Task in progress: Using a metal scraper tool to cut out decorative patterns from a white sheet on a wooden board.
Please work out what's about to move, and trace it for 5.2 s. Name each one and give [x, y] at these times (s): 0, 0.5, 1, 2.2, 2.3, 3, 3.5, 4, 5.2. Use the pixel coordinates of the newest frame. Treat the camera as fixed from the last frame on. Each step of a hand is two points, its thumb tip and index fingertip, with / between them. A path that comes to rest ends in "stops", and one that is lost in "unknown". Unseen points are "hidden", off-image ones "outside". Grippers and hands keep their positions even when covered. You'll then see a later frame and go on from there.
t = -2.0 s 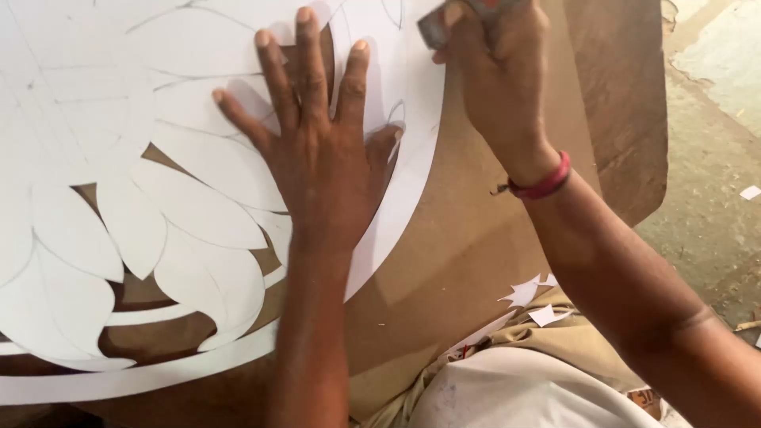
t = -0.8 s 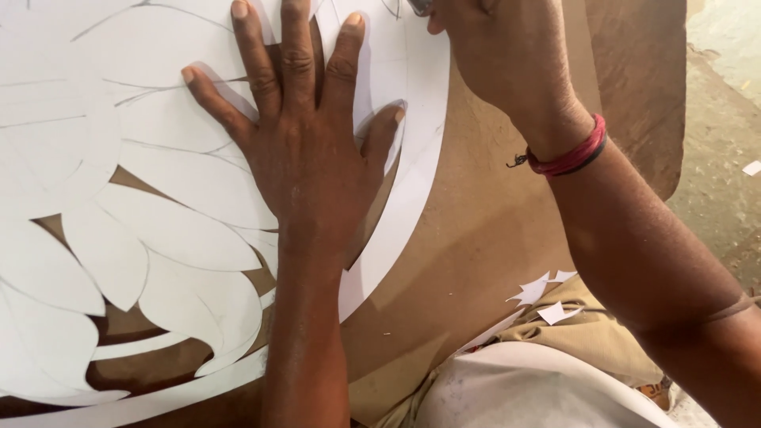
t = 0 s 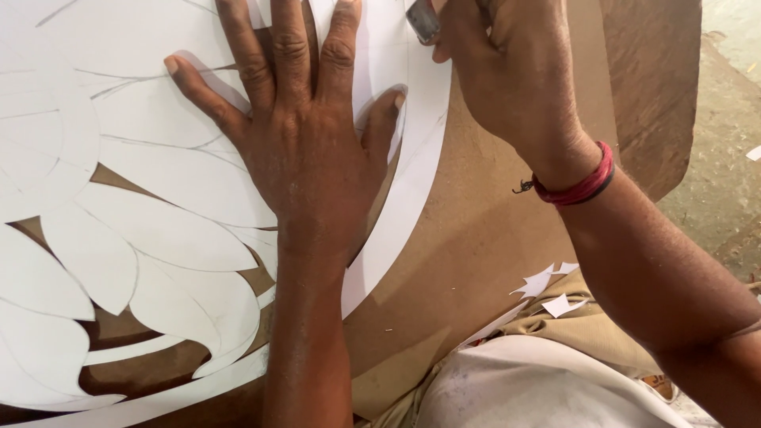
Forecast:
metal scraper blade: [423, 21] [436, 33] [463, 46] [513, 26] [518, 24] outside outside outside outside
left hand: [403, 94]/outside [395, 88]/outside [393, 84]/[333, 1] [394, 93]/[346, 5] [394, 117]/[345, 36] [392, 138]/[344, 66] [391, 144]/[348, 74] [387, 160]/[350, 86] [394, 144]/[334, 70]
right hand: outside/[439, 22] [461, 29]/[429, 37] [444, 54]/[437, 49] [460, 66]/[454, 56] [463, 56]/[459, 47] [472, 10]/[464, 7] outside outside outside

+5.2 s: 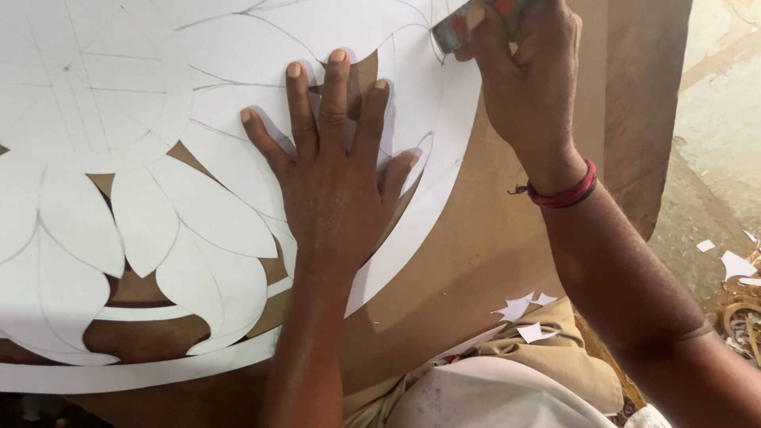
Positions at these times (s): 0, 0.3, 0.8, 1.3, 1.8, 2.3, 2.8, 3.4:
metal scraper blade: [466, 19] [430, 46] [426, 64] [439, 68] [567, 27] [509, 23] [457, 56] [494, 48]
left hand: [414, 153]/[378, 87] [419, 142]/[372, 71] [412, 147]/[368, 76] [414, 145]/[368, 75] [439, 140]/[409, 57] [434, 123]/[422, 31] [436, 126]/[433, 39] [438, 127]/[437, 36]
right hand: [487, 22]/[490, 13] [459, 20]/[448, 39] [461, 43]/[447, 56] [475, 58]/[467, 61] [527, 44]/[530, 25] [502, 35]/[502, 6] [486, 53]/[478, 79] [492, 56]/[478, 50]

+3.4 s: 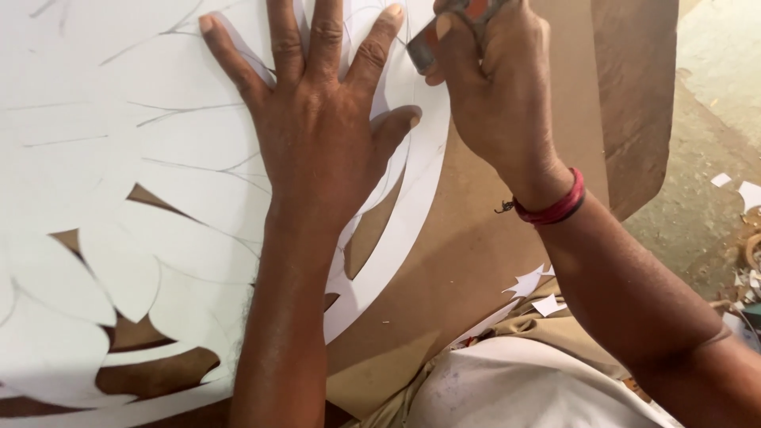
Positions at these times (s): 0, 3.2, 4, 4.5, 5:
metal scraper blade: [458, 21] hidden hidden outside outside
left hand: [410, 116]/[393, 14] [380, 139]/[332, 64] [387, 136]/[342, 64] [390, 141]/[329, 64] [345, 141]/[324, 75]

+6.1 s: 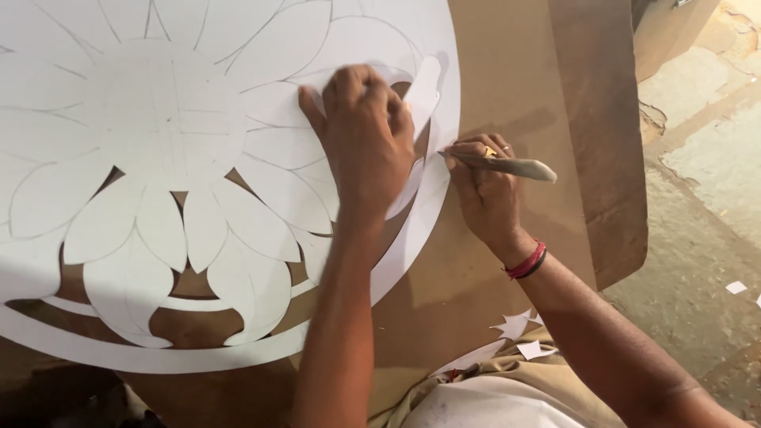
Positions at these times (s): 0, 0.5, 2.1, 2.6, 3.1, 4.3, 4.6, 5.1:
metal scraper blade: [499, 165] [504, 162] [538, 148] [484, 183] [465, 195] [421, 98] [390, 109] [397, 117]
round white sheet with floral pattern: [172, 125] [172, 125] hidden hidden [292, 107] [317, 131] stops
curved white paper cutout: [422, 95] [472, 2] hidden hidden hidden hidden hidden hidden
left hand: [402, 104]/[394, 108] outside unknown
right hand: [449, 159]/[450, 156] [454, 160]/[453, 156] [471, 152]/[475, 136] [416, 185]/[405, 171] [410, 184]/[401, 167] [386, 121]/[383, 116] [376, 122]/[367, 110] [375, 131]/[372, 126]

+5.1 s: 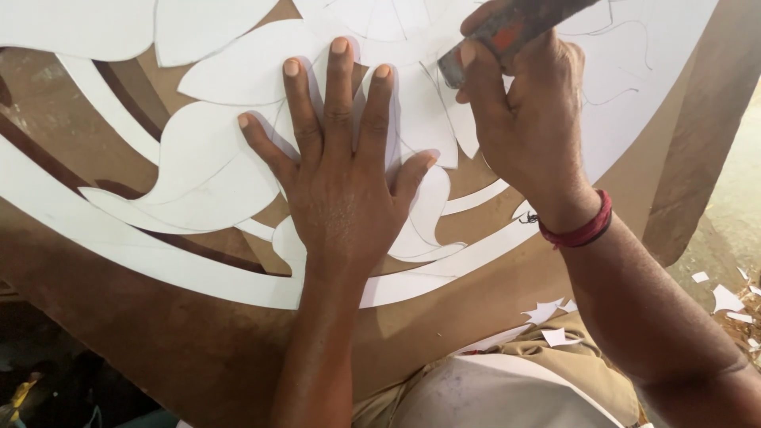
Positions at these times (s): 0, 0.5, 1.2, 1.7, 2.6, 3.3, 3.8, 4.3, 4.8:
metal scraper blade: [521, 24] [522, 33] [535, 46] [551, 46] [522, 5] [451, 45] [474, 53] [496, 59] [510, 58]
left hand: [437, 155]/[379, 71] [438, 154]/[381, 71] [443, 151]/[382, 69] [443, 147]/[381, 67] [427, 162]/[368, 76] stops
right hand: [480, 45]/[480, 35] [481, 57]/[475, 43] [478, 77]/[477, 63] [480, 89]/[483, 80] [437, 56]/[439, 55] [440, 57]/[448, 65] [447, 73]/[453, 73] [455, 90]/[451, 89] [460, 92]/[454, 91]

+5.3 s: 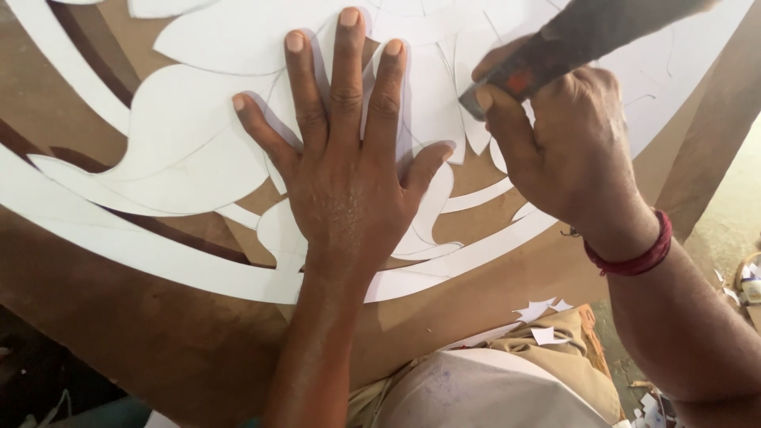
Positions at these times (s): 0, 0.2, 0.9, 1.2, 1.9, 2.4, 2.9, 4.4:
metal scraper blade: [571, 42] [592, 46] [694, 54] [574, 16] [479, 54] [450, 66] [456, 65] [717, 263]
round white sheet with floral pattern: [386, 26] [386, 26] [422, 34] [414, 62] [398, 101] stops
left hand: [459, 145]/[391, 49] [452, 155]/[383, 57] [381, 207]/[374, 116] [380, 195]/[350, 99] [379, 195]/[345, 99] [372, 202]/[340, 104] [375, 204]/[340, 104] [382, 189]/[337, 105]
right hand: [493, 88]/[489, 79] [488, 102]/[489, 92] [544, 65]/[537, 51] [472, 64]/[464, 64] [458, 75]/[442, 75] [458, 85]/[451, 83] [449, 83]/[450, 83] [678, 252]/[659, 248]

